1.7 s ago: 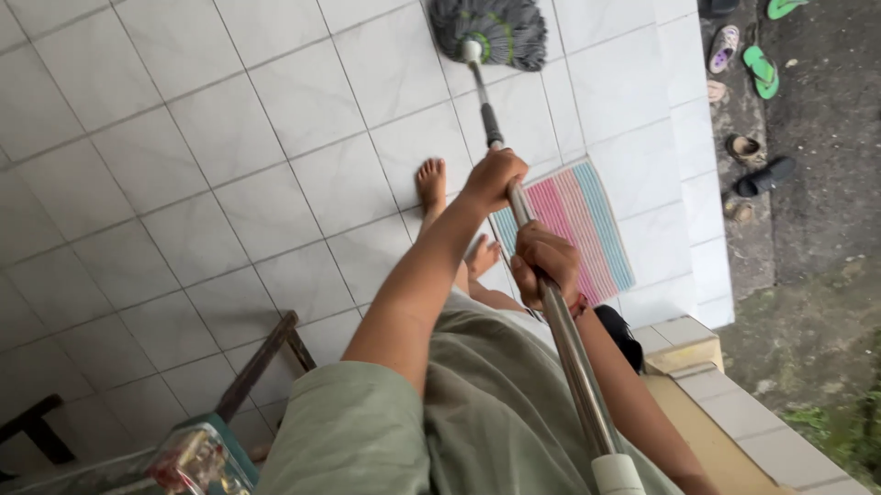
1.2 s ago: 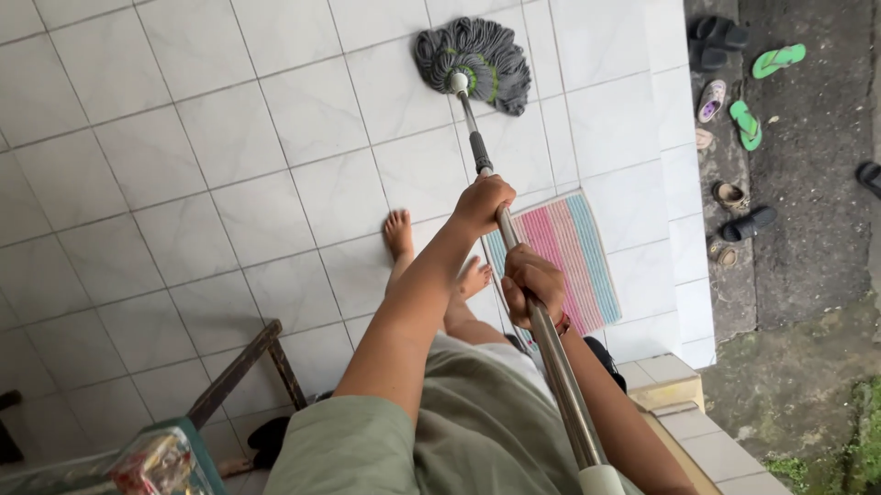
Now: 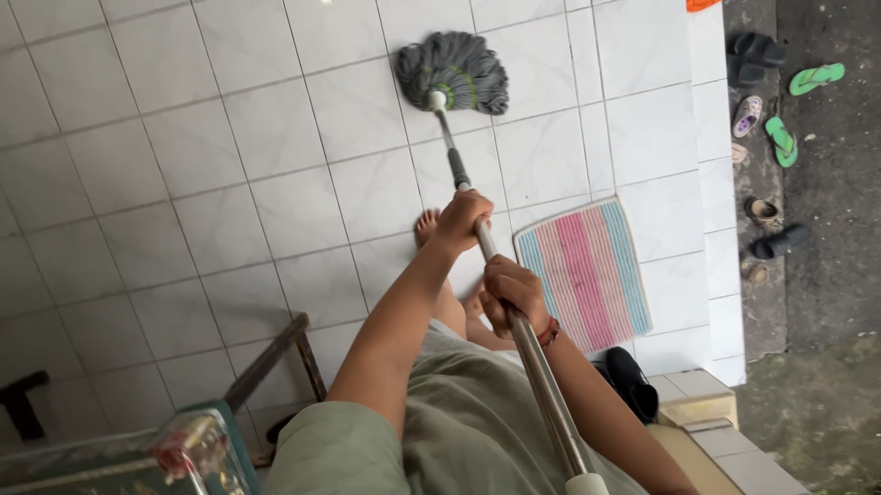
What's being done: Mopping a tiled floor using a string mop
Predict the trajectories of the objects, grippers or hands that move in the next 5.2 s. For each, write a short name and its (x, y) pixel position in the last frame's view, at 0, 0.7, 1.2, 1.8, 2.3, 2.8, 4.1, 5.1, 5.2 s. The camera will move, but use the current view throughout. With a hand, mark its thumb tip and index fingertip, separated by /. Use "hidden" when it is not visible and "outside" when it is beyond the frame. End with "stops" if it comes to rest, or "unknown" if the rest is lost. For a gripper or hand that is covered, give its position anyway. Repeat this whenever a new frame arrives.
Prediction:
gray string mop with metal handle: (460, 175) (421, 177) (340, 118) (338, 201) (295, 204) (174, 157) (96, 222) outside (14, 245)
left hand: (488, 222)/(478, 220) (465, 212)/(458, 215) (409, 166)/(397, 168) (404, 225)/(391, 230) (367, 222)/(354, 228) (279, 185)/(263, 190) (204, 205)/(193, 216) (121, 210)/(111, 218) (133, 205)/(124, 216)
right hand: (483, 292)/(499, 309) (456, 286)/(477, 300) (337, 212)/(368, 231) (355, 312)/(386, 319) (316, 305)/(348, 307) (140, 249)/(185, 252) (105, 275)/(144, 263) outside/(0, 279) outside/(23, 266)

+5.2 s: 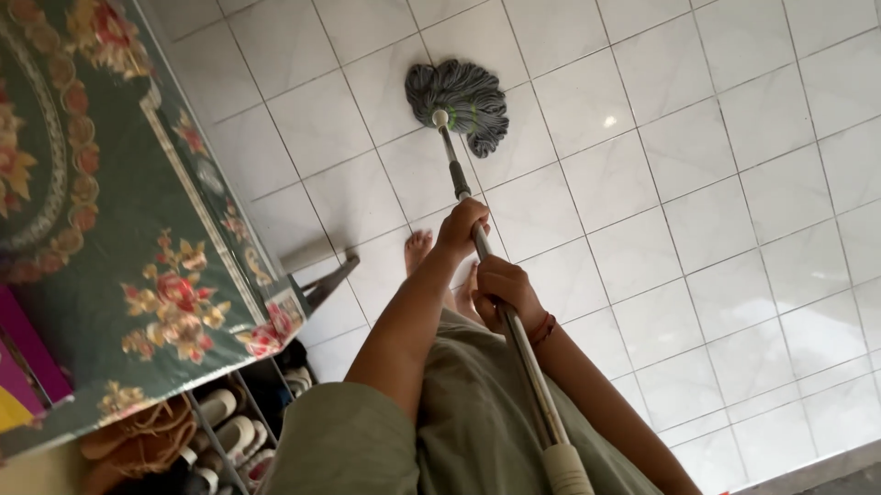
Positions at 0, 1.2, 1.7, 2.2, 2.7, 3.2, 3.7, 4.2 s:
gray string mop with metal handle: (460, 184) outside outside (358, 55) outside outside (277, 30) (288, 82)
left hand: (490, 225)/(481, 224) outside (424, 27)/(415, 26) (412, 110)/(405, 117) (361, 21)/(352, 28) outside (343, 83)/(335, 90) (345, 111)/(340, 121)
right hand: (472, 294)/(488, 304) outside (372, 2)/(402, 21) (394, 137)/(421, 132) (329, 26)/(351, 26) outside (310, 105)/(334, 99) (356, 158)/(378, 158)

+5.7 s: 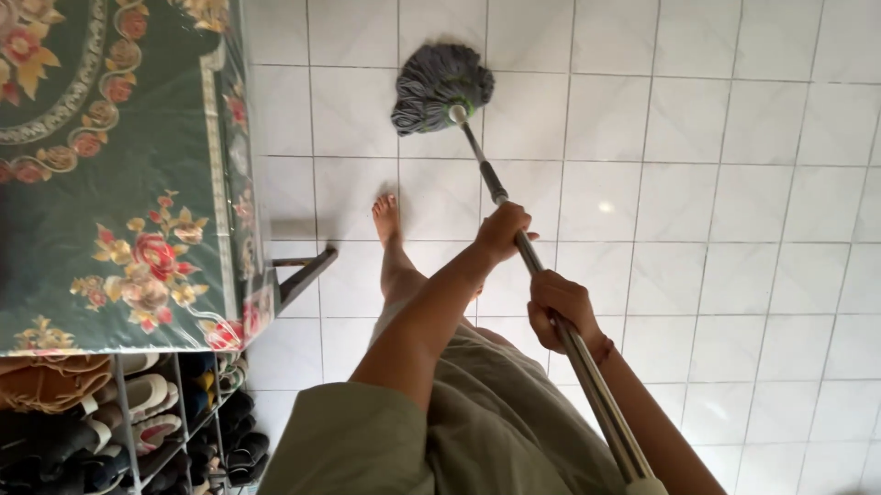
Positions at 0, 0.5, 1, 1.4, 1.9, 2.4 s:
gray string mop with metal handle: (496, 187) (471, 181) (322, 158) (289, 180) (441, 231) (487, 220)
left hand: (538, 240)/(520, 236) (517, 224)/(498, 231) (388, 197)/(379, 205) (353, 211)/(335, 225) (491, 261)/(470, 266) (524, 257)/(513, 256)
right hand: (528, 301)/(544, 318) (488, 291)/(505, 308) (313, 267)/(341, 279) (292, 298)/(311, 306) (475, 349)/(494, 366) (535, 341)/(544, 353)

